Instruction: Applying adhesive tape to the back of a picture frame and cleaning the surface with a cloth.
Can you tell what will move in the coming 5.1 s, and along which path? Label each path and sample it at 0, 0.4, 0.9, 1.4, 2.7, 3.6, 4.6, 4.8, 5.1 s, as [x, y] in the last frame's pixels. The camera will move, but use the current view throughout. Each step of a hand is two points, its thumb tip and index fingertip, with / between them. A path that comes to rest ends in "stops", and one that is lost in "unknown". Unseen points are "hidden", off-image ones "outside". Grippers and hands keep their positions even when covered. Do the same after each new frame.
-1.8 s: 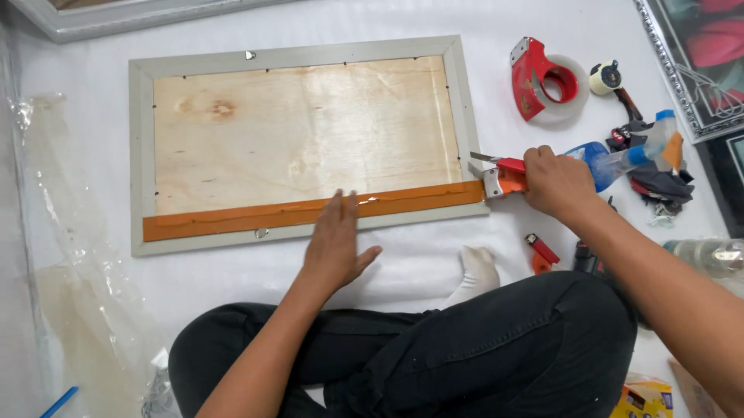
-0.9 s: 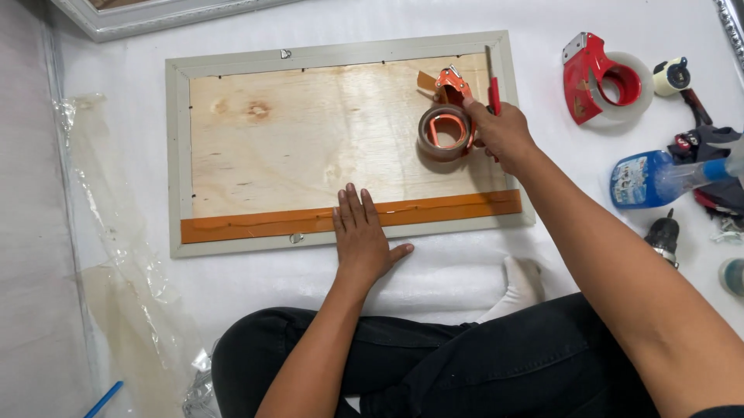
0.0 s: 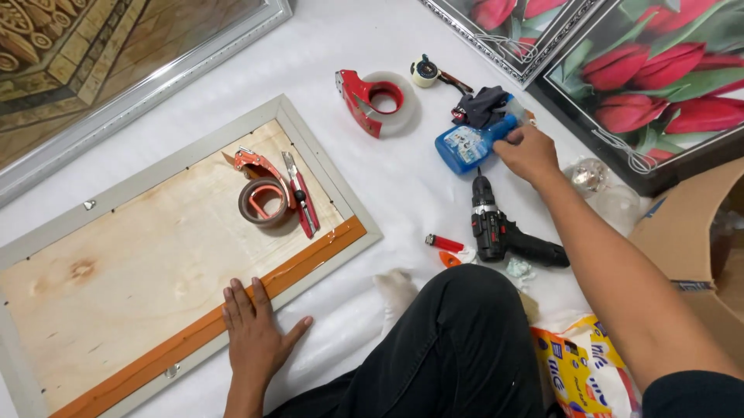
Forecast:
grey picture frame with plywood back: [174, 273] [174, 273] [174, 273] [174, 273] [174, 273] [174, 273] [191, 241] stops
blue spray bottle: [479, 142] [476, 143] [471, 137] [545, 180] hidden hidden hidden hidden hidden
dark navy cloth: [486, 109] [486, 109] [486, 109] [486, 109] [260, 343] [85, 393] [111, 386] [148, 359] [302, 271]
left hand: [310, 318]/[250, 277] [311, 319]/[252, 278] [311, 319]/[251, 279] [311, 318]/[252, 279] [245, 362]/[241, 327] outside outside outside/[53, 414] outside/[53, 410]
right hand: [498, 148]/[511, 145] [474, 138]/[479, 153] [470, 148]/[474, 143] [522, 211]/[556, 204] [255, 317]/[247, 304] outside outside/[82, 410] [154, 383]/[127, 370] [289, 284]/[279, 255]

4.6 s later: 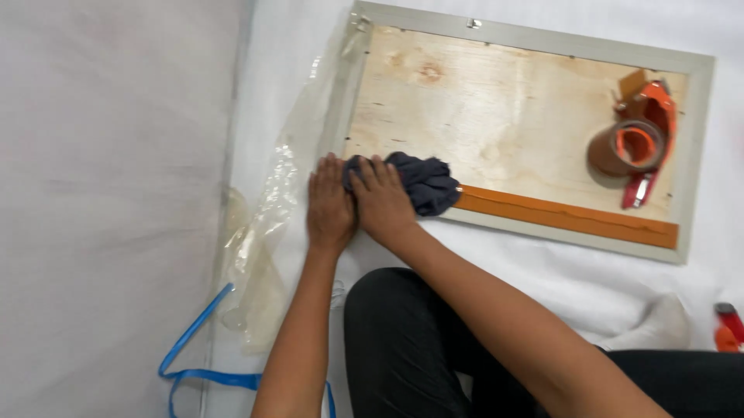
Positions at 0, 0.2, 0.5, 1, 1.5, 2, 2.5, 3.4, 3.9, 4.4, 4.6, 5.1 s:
dark navy cloth: [413, 183] [449, 191] [590, 241] [541, 227] [658, 275] [496, 209] [592, 294] [592, 294] [592, 294] [592, 294] [592, 294] [554, 257]
left hand: [347, 195]/[341, 160] [350, 188]/[343, 159] [353, 185]/[344, 156] [364, 182]/[353, 156] [368, 180]/[355, 154] [365, 180]/[352, 154] [367, 179]/[354, 154] [362, 178]/[346, 153] [367, 171]/[316, 153] [371, 173]/[315, 157] [372, 171]/[316, 154] [380, 179]/[353, 152]
right hand: [359, 198]/[350, 173] [405, 204]/[397, 178] [553, 237]/[565, 207] [481, 224]/[491, 195] [610, 251]/[625, 234] [437, 209]/[433, 179] [590, 220]/[593, 234] [477, 192]/[483, 202] [459, 190]/[471, 199] [451, 193]/[465, 202] [459, 198]/[469, 205] [520, 252]/[513, 217]

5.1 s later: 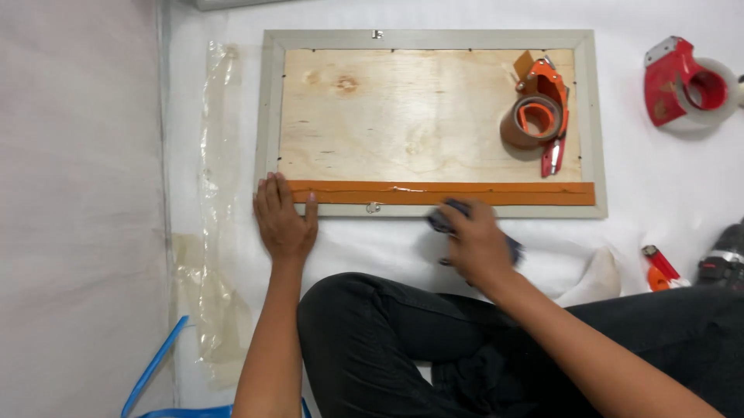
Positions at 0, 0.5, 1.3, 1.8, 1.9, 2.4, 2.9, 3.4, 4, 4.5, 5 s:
red utility knife: [556, 146] [556, 146] [556, 146] [556, 146] [556, 146] [556, 146] [556, 146] [556, 146] [556, 146] [589, 124] [622, 108]
dark navy cloth: [471, 232] [515, 215] [598, 237] [590, 236] [589, 236] [590, 233] [581, 236] [404, 190] [504, 187] [660, 221] [660, 221]
left hand: [314, 195]/[282, 174] [327, 195]/[295, 173] [325, 196]/[295, 174] [322, 194]/[293, 171] [323, 194]/[294, 171] [323, 192]/[293, 170] [323, 194]/[292, 169] [269, 188]/[248, 169] [276, 177]/[256, 171] [278, 155]/[247, 158] [264, 125]/[242, 146]
right hand: [455, 234]/[441, 203] [487, 218]/[479, 181] [602, 205]/[621, 198] [574, 195]/[612, 193] [576, 196]/[614, 192] [576, 198]/[613, 191] [572, 217]/[592, 190] [347, 197]/[343, 169] [463, 210]/[451, 176] [611, 163]/[628, 151] [605, 154]/[621, 148]

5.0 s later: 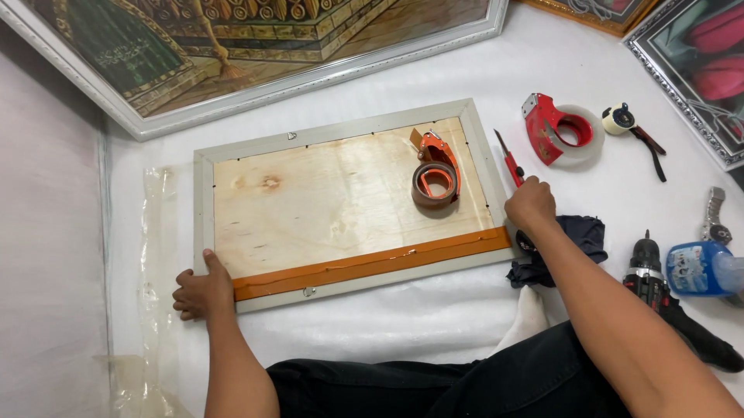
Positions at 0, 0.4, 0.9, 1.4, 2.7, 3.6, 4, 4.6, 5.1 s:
grey picture frame with plywood back: [351, 203] [363, 223] [359, 232] [354, 243] [368, 239] [360, 231] [350, 243] stops
orange dispenser with brown tape: [436, 174] [457, 184] [483, 183] [481, 210] [535, 151] [544, 140] [516, 165] [507, 169] [478, 187]
red utility knife: [510, 160] [531, 192] stops
dark navy cloth: [564, 247] [564, 247] [564, 247] [564, 247] [563, 261] [606, 260] stops
left hand: [207, 253]/[192, 274] [196, 274]/[226, 311] [195, 278]/[220, 316] [190, 292]/[214, 331] [536, 282]/[534, 278] [519, 282]/[494, 253] [429, 150]/[443, 188] [438, 166]/[432, 174] [441, 168]/[437, 169]
right hand: [516, 199]/[529, 189] [460, 193]/[483, 191] [494, 189]/[502, 189] [489, 210]/[496, 210] [535, 160]/[547, 153] [538, 146]/[549, 141] [511, 189]/[519, 158] [506, 196]/[510, 161] [464, 216]/[474, 182]

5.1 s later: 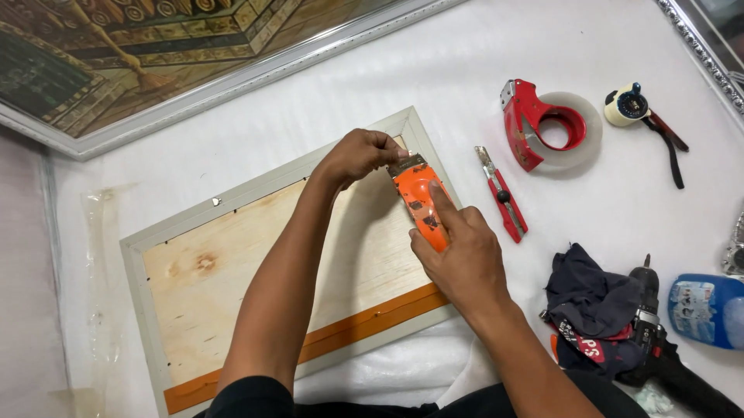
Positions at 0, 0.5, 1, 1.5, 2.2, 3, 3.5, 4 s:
orange dispenser with brown tape: [425, 206] [451, 244] [431, 235] [429, 228] stops
left hand: [403, 160]/[402, 159] [397, 125]/[385, 134] [393, 127]/[384, 134] [392, 124]/[381, 126] stops
right hand: [417, 236]/[432, 188] [456, 284]/[466, 225] [427, 271]/[441, 221] [424, 253]/[428, 214] stops

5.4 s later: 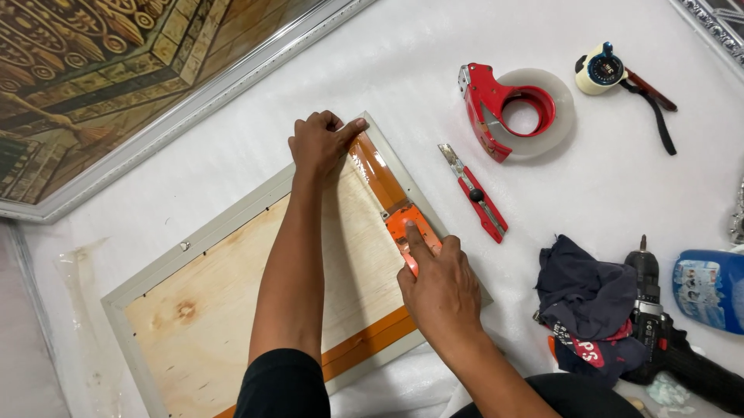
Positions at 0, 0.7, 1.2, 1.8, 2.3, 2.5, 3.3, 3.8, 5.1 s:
left hand: [368, 121]/[344, 136] [350, 140]/[338, 137] [339, 140]/[332, 130] [362, 175]/[352, 118] [389, 227]/[407, 174] [390, 238]/[411, 188] [388, 182]/[351, 117] [381, 217]/[400, 183] [374, 252]/[372, 171]
right hand: [412, 267]/[410, 226] [413, 268]/[411, 227] [413, 270]/[411, 229] [416, 268]/[411, 228] [414, 268]/[412, 229] [416, 270]/[412, 231] [418, 269]/[413, 229] [396, 274]/[411, 233] [396, 259]/[405, 216]

